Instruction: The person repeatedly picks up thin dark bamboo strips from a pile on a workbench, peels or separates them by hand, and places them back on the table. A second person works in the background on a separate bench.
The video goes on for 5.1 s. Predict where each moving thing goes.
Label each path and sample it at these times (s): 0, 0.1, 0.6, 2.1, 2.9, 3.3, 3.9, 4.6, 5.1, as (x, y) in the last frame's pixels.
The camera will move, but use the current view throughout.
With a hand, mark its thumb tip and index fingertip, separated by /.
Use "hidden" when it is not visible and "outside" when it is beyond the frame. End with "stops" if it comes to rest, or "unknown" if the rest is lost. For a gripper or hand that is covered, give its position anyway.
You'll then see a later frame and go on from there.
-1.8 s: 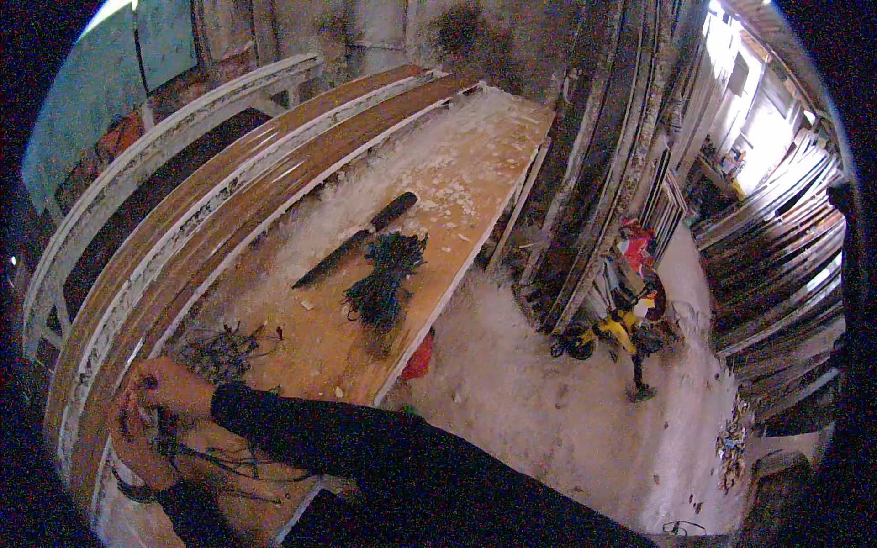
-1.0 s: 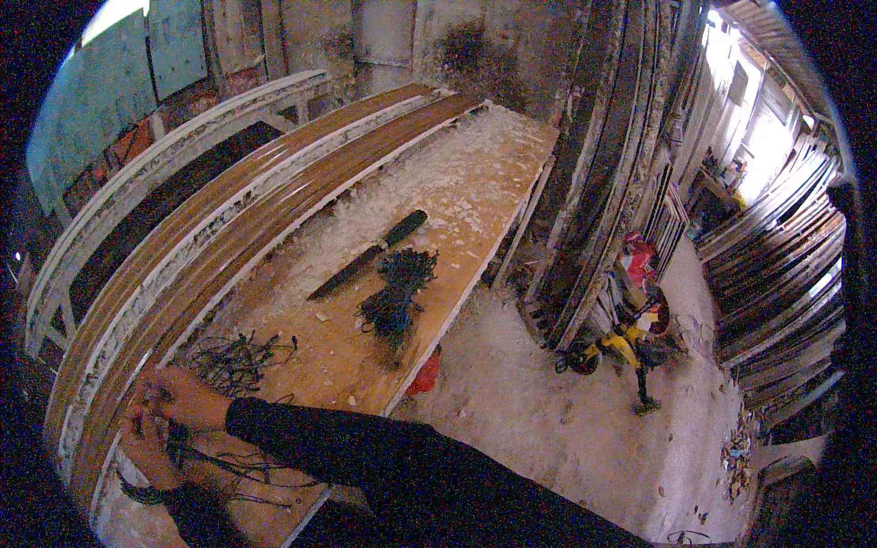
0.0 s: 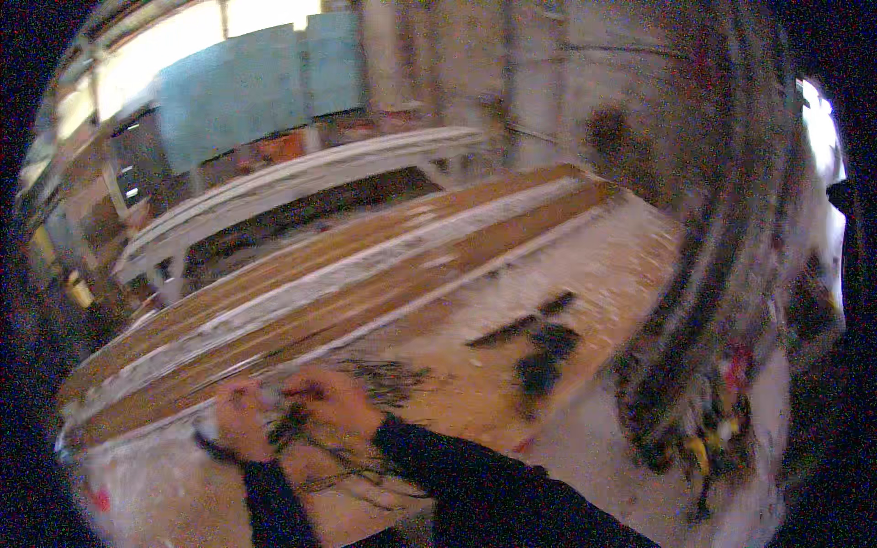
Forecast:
thin dark strip: (274, 393) (284, 389) (315, 374) (347, 388) (284, 396) (294, 403) (344, 388) (276, 405) (315, 385)
left hand: (252, 387)/(249, 388) (266, 386)/(263, 388) (303, 386)/(289, 363) (352, 420)/(345, 415) (268, 379)/(265, 381) (284, 387)/(280, 384) (346, 429)/(337, 424) (262, 386)/(259, 386) (318, 400)/(311, 393)
right hand: (297, 402)/(288, 384) (306, 398)/(301, 384) (323, 384)/(322, 377) (347, 359)/(338, 339) (310, 424)/(313, 419) (317, 446)/(317, 435) (345, 356)/(337, 348) (302, 433)/(296, 431) (329, 390)/(334, 388)

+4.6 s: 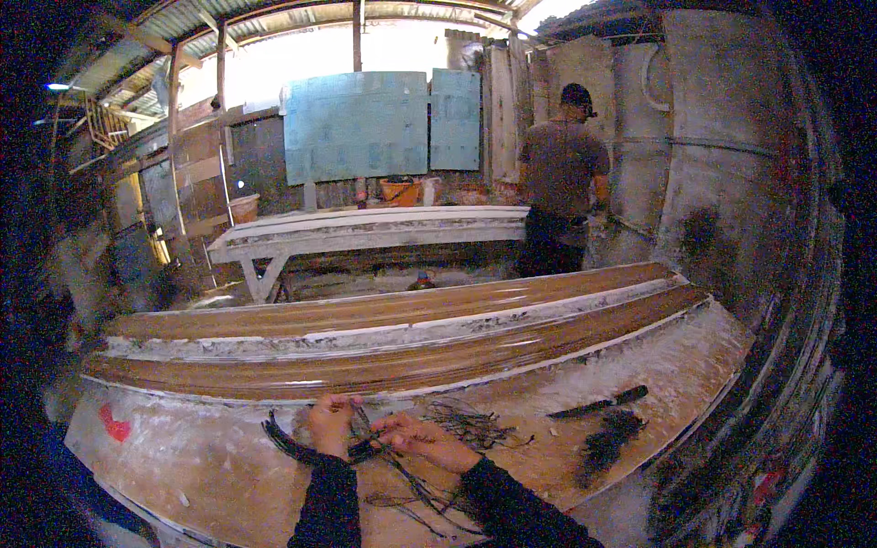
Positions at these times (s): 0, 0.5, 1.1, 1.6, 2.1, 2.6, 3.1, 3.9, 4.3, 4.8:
thin dark strip: (366, 422) (407, 414) (398, 402) (388, 428) (437, 424) (385, 409) (394, 417) (426, 409) (364, 422) (390, 412)
left hand: (351, 403)/(348, 402) (404, 428)/(397, 421) (376, 401)/(369, 406) (383, 407)/(376, 404) (434, 457)/(434, 450) (365, 407)/(358, 400) (382, 412)/(382, 405) (427, 446)/(425, 439) (355, 401)/(348, 399) (386, 417)/(378, 415)
right hand: (393, 451)/(384, 448) (421, 421)/(425, 421) (422, 409)/(424, 407) (402, 453)/(399, 448) (440, 398)/(446, 398) (408, 426)/(410, 422) (406, 439)/(410, 431) (437, 396)/(433, 393) (396, 443)/(386, 434) (411, 423)/(406, 419)

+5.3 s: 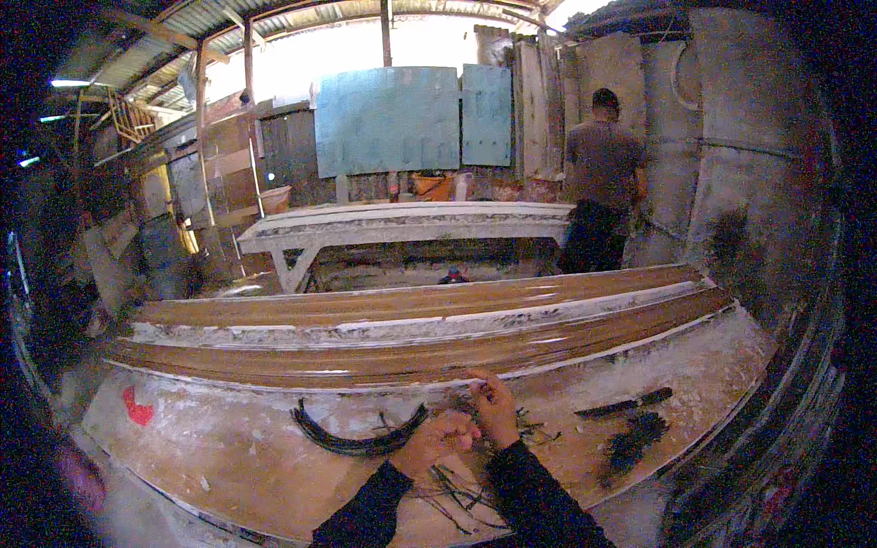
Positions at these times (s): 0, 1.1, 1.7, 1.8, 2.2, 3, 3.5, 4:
thin dark strip: (474, 411) (410, 405) (396, 410) (404, 414) hidden hidden hidden hidden
left hand: (466, 447)/(466, 439) (387, 388)/(386, 391) (383, 383)/(376, 391) (390, 388)/(384, 395) (299, 452)/(296, 454) outside outside outside
right hand: (471, 390)/(473, 380) (436, 424)/(435, 422) (416, 440)/(422, 434) (426, 447)/(432, 441) (523, 509)/(518, 501) unknown

